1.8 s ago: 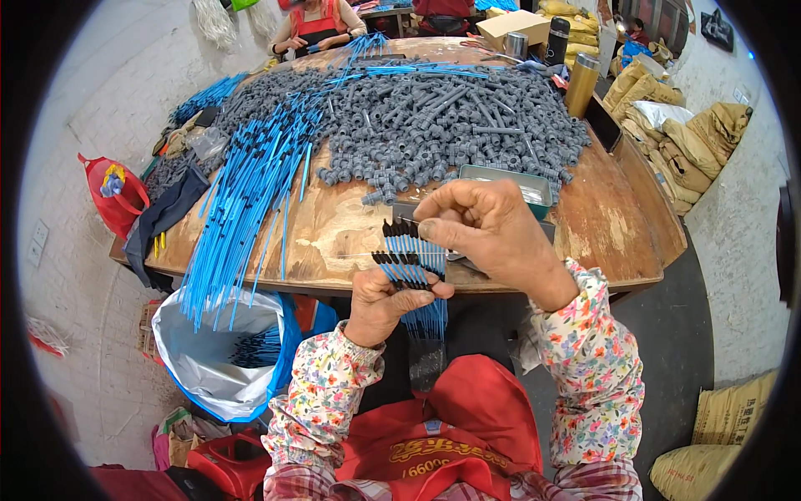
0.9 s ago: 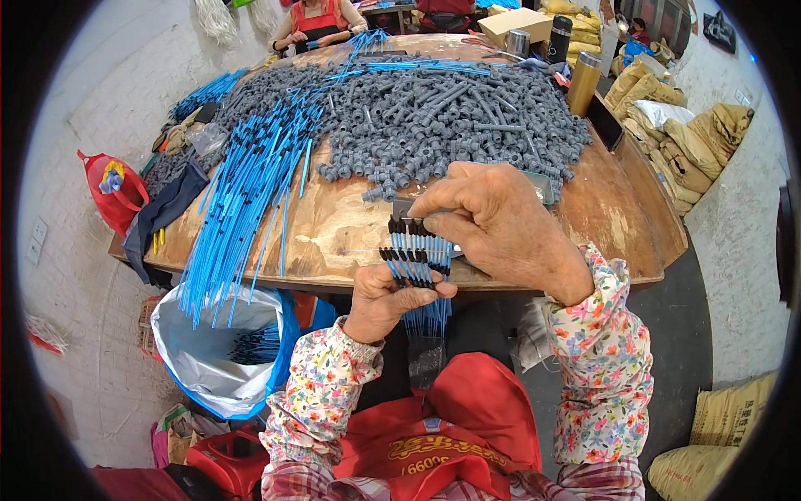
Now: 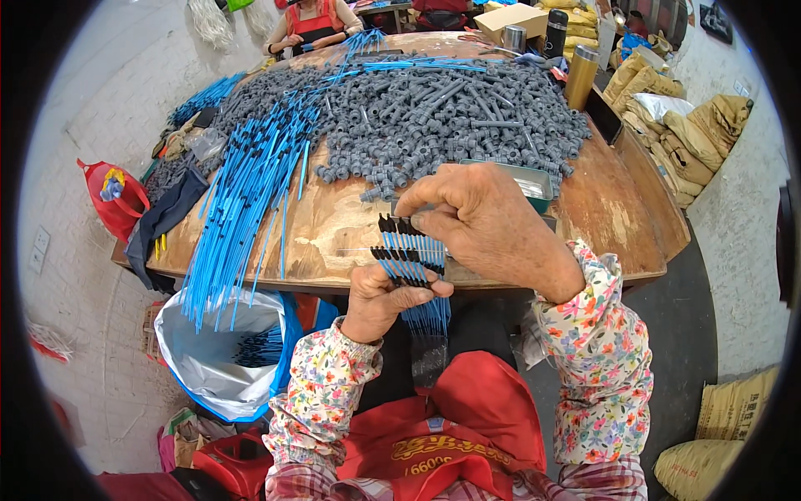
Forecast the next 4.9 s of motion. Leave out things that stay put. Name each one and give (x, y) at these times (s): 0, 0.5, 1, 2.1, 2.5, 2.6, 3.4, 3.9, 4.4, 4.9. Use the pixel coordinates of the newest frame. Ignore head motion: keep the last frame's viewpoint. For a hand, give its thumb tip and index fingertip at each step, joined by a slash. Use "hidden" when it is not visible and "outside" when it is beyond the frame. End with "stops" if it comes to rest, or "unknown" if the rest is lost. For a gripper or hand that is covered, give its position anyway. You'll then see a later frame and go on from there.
bundle of blue umbrella ribs with black tips: (417, 272) (414, 272) (415, 269) (419, 278) (421, 261) (423, 260) (440, 261) (453, 265) (444, 284) (455, 269)
left hand: (427, 295)/(433, 276) (425, 294)/(430, 276) (426, 293)/(431, 274) (433, 294)/(442, 275) (435, 285)/(441, 267) (436, 282)/(442, 265) (432, 299)/(429, 276) (452, 292)/(457, 302) (396, 245)/(407, 248) (416, 253)/(479, 279)
right hand: (426, 216)/(415, 208) (415, 214)/(407, 204) (417, 214)/(411, 204) (376, 206)/(380, 186) (477, 209)/(443, 177) (471, 236)/(437, 191) (417, 208)/(413, 202) (436, 210)/(437, 206) (433, 217)/(429, 211) (452, 157)/(437, 151)

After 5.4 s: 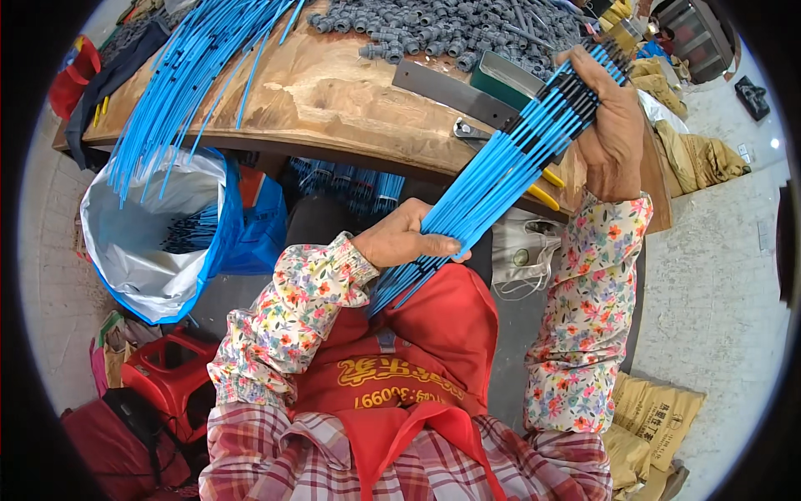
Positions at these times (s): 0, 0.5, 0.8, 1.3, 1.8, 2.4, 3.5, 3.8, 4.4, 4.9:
bundle of blue umbrella ribs with black tips: (498, 182) (509, 181) (514, 144) (373, 276) (367, 313) (363, 322) (359, 313) (357, 308) (357, 315) (357, 316)
left hand: (462, 251)/(472, 238) (439, 184)/(503, 202) (404, 99)/(508, 148) (377, 217)/(417, 236) (376, 287)/(398, 269) (375, 290)/(395, 277) (368, 267)/(376, 264) stops
right hand: (582, 57)/(568, 50) (619, 24)/(596, 17) outside (368, 311)/(357, 295) (372, 345)/(353, 326) (374, 230)/(357, 229) (351, 235)/(341, 239) (359, 217)/(354, 211) (465, 66)/(468, 66) (474, 63)/(475, 65)

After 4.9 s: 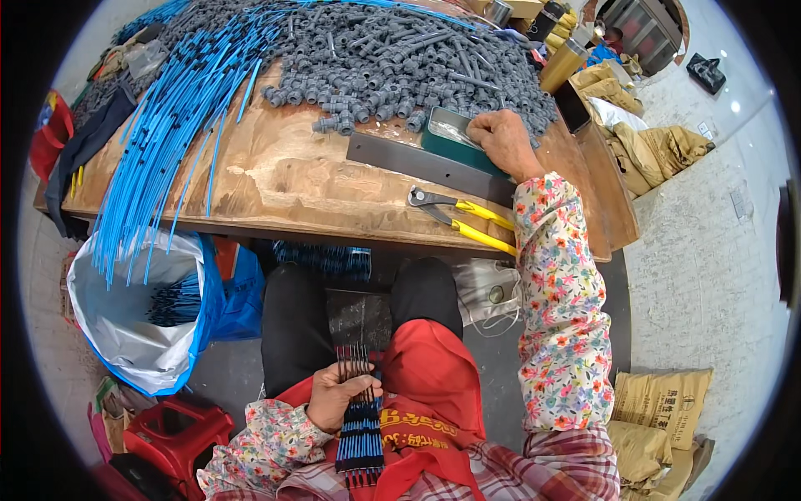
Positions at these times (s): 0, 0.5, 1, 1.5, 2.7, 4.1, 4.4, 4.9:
thin metal wire: (461, 132) (420, 232) (374, 345) (369, 348) (366, 345) (352, 351) (353, 350) (343, 352)
left hand: (366, 377)/(368, 369) (366, 383)/(368, 373) (369, 379)/(372, 370) (369, 380)/(372, 371) (362, 378)/(368, 369) (360, 377)/(367, 369) (361, 379)/(369, 369) (342, 369)/(367, 367)
right hand: (473, 129)/(474, 130) (500, 123)/(487, 122) (389, 349)/(383, 345) (386, 350)/(379, 346) (384, 348)/(373, 341) (375, 349)/(359, 348) (372, 350)/(361, 346) (366, 352)/(350, 349)

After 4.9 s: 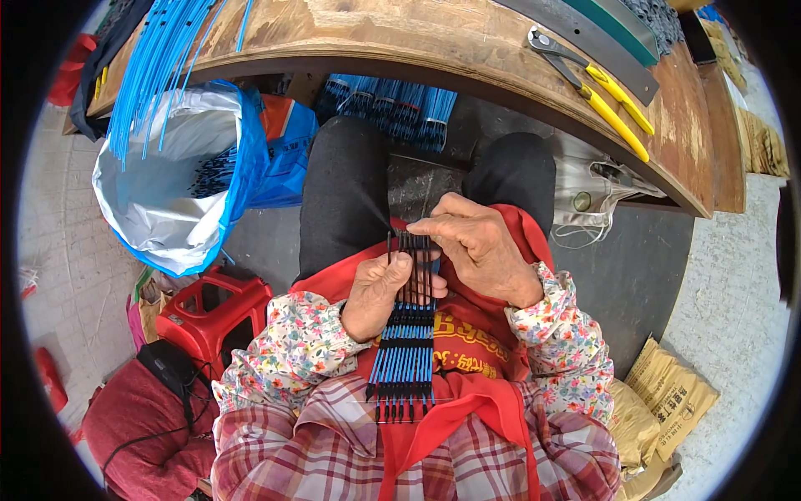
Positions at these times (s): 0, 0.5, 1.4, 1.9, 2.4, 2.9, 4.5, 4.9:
bundle of blue umbrella ribs with black tips: (407, 333) (406, 334) (406, 327) (408, 331) (423, 313) (478, 217) (479, 169) (471, 173)
thin metal wire: (407, 230) (404, 232) (392, 221) (399, 233) (422, 209) (474, 157) (472, 92) (479, 99)
left hand: (401, 253)/(432, 255) (401, 254)/(432, 255) (432, 267)/(441, 261) (386, 343)/(405, 300) (430, 373)/(458, 351) (504, 242)/(518, 217) (504, 148)/(503, 143) (502, 149)/(505, 144)
right hand: (436, 235)/(418, 228) (436, 233)/(417, 228) (410, 230)/(406, 210) (403, 240)/(414, 239) (407, 250)/(418, 248) (540, 222)/(536, 186) (554, 123)/(550, 128) (617, 95)/(602, 100)

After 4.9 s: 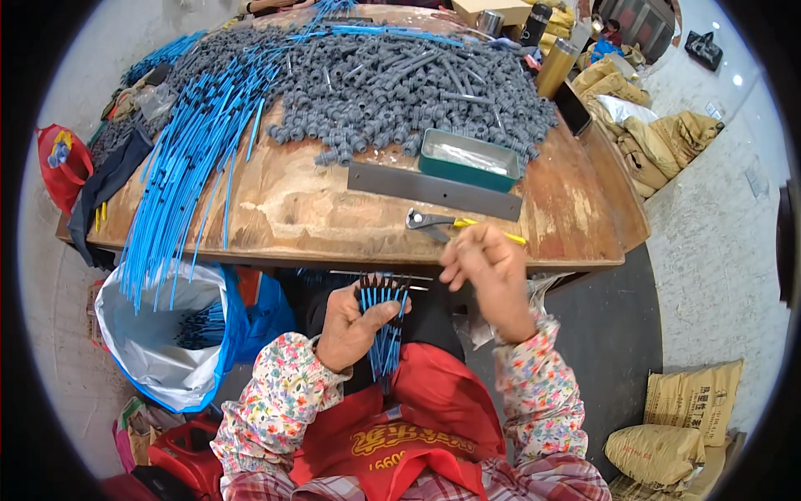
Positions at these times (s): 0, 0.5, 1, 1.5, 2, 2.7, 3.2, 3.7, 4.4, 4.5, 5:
bundle of blue umbrella ribs with black tips: (384, 323) (383, 316) (377, 318) (382, 318) (382, 318) (384, 319) (384, 318) (384, 324) (387, 320) (392, 320) (400, 317)
thin metal wire: (379, 276) (384, 282) (378, 277) (379, 266) (368, 267) (368, 271) (357, 268) (352, 278) (363, 269) (389, 270) (393, 265)
gray plastic umbrella runner: hidden hidden (437, 125) (432, 259) (418, 273) (413, 280) (414, 277) (415, 282) (423, 280) (430, 279) (435, 274)
left hand: (399, 303)/(403, 299) (398, 307)/(400, 303) (392, 305)/(395, 299) (393, 296)/(399, 291) (395, 299)/(400, 292) (400, 304)/(405, 293) (402, 307)/(401, 274) (404, 315)/(406, 280) (406, 304)/(405, 280) (409, 304)/(408, 287) (412, 303)/(413, 292)
right hand: (462, 240)/(456, 246) (436, 113)/(442, 101) (439, 127)/(433, 118) (442, 238)/(433, 238) (417, 250)/(417, 254) (409, 267)/(406, 262) (412, 293)/(410, 263) (410, 303)/(415, 267) (418, 297)/(423, 269) (423, 297)/(426, 268) (431, 292)/(433, 260)

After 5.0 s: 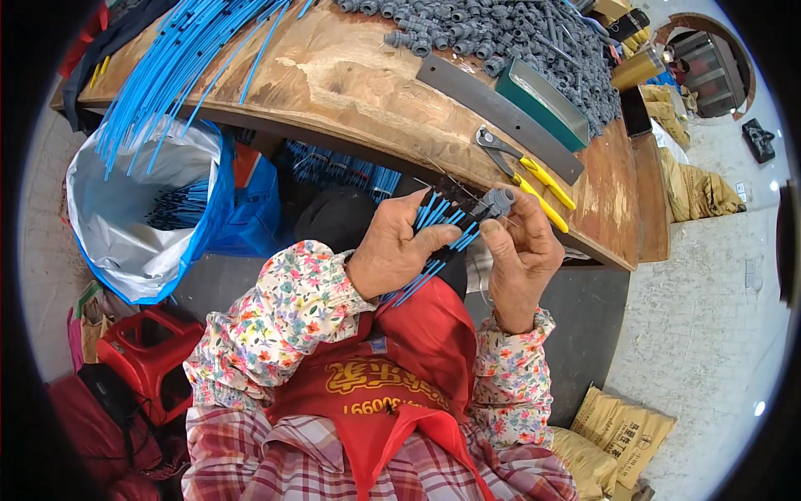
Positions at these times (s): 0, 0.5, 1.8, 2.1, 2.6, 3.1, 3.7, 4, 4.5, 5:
bundle of blue umbrella ribs with black tips: (438, 240) (444, 244) (449, 251) (447, 247) (454, 255) (479, 253) (479, 258) (479, 255) (461, 282) (474, 229)
thin metal wire: (451, 178) (454, 183) (457, 187) (467, 190) (477, 195) (496, 206) (498, 194) (498, 190) (490, 213) hidden
gray plastic umbrella runner: (496, 204) (492, 215) (501, 219) (498, 218) (511, 238) (533, 240) (533, 238) (532, 235) (512, 280) (523, 200)
left hand: (459, 228)/(459, 217) (460, 236)/(459, 223) (458, 239)/(469, 229) (459, 235)/(465, 233) (473, 246)/(470, 248) (483, 255)/(484, 229) (479, 241)/(495, 230) (487, 239)/(502, 224) (470, 268)/(479, 278) (496, 220)/(503, 209)
right hand: (486, 223)/(497, 189) (475, 229)/(493, 196) (490, 238)/(499, 197) (488, 238)/(498, 198) (496, 263)/(503, 218) (529, 269)/(522, 216) (540, 275)/(520, 216) (537, 272)/(520, 213) (507, 314)/(501, 242) (511, 228)/(537, 179)

